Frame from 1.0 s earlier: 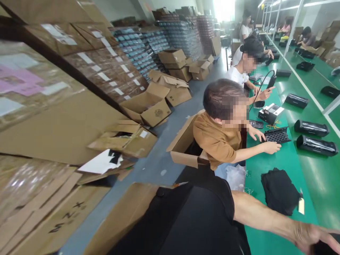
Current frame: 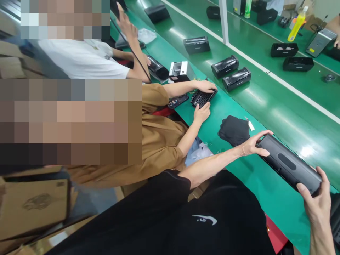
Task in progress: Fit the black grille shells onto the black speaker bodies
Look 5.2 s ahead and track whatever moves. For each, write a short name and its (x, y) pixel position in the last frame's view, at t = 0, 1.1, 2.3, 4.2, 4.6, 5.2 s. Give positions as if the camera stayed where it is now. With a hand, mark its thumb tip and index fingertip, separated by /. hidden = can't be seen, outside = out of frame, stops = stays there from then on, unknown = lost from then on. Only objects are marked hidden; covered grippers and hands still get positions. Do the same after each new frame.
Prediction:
black speaker with grille shell: (288, 164) (277, 177) (287, 170) hidden (330, 141) (330, 141)
left hand: (270, 155)/(274, 134) (273, 152)/(267, 159) (269, 168)/(281, 148) (241, 133)/(241, 133) (247, 108)/(246, 109) (267, 157)/(264, 157)
right hand: (296, 180)/(315, 166) (293, 178)/(287, 178) (289, 187)/(305, 175) unknown

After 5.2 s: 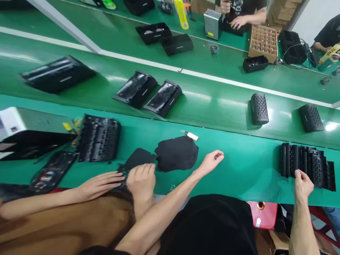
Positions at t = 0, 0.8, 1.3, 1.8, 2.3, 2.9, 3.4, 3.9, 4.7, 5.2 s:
black perforated grille shell: hidden (198, 189) (198, 189) (198, 189) (234, 158) (234, 159) (224, 175) (213, 190) (215, 186) (198, 194)
black fabric sheet: hidden hidden hidden (222, 156) (240, 163) (239, 162) (241, 165) (240, 171) (239, 171) (237, 173)
left hand: (225, 157)/(223, 156) (195, 165)/(197, 162) (193, 158)/(190, 152) (213, 160)/(213, 152) (235, 155)/(232, 157) (231, 150)/(230, 149) (225, 157)/(224, 149) (219, 163)/(220, 155) (218, 169)/(220, 155) (217, 169)/(220, 156)
right hand: (299, 170)/(297, 172) (208, 159)/(213, 161) (191, 143)/(195, 144) (223, 153)/(230, 155) (248, 163)/(252, 167) (250, 158)/(253, 158) (254, 162)/(259, 161) (254, 165)/(260, 164) (255, 167)/(261, 164) unknown

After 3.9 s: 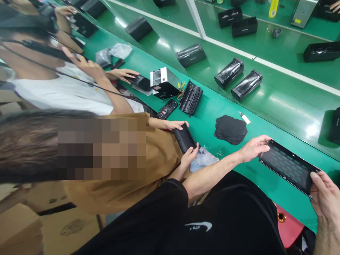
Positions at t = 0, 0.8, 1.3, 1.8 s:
left hand: (274, 150)/(272, 144) (269, 155)/(272, 144) (268, 155)/(272, 145) (269, 158)/(272, 147)

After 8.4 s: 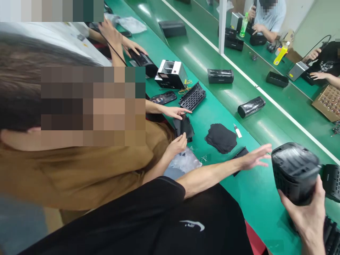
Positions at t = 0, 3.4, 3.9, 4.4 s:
black perforated grille shell: (241, 157) hidden (257, 173) hidden
black fabric sheet: (241, 157) hidden (256, 174) hidden
black speaker body: (295, 174) hidden hidden (286, 177)

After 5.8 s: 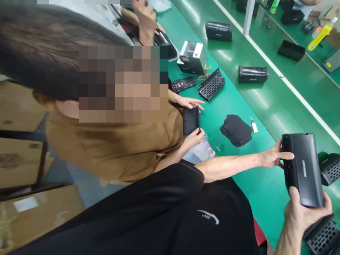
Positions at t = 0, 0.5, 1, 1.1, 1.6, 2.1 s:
black perforated grille shell: (286, 166) (291, 185) (302, 195) (299, 199) (283, 195) (279, 194)
black speaker body: (303, 170) (311, 186) (309, 189) (315, 193) (291, 189) (286, 187)
left hand: (295, 158)/(294, 140) (298, 168)/(317, 148) (281, 161)/(289, 169) (284, 172)/(286, 164) (279, 178)/(289, 154) (279, 169)/(283, 153)

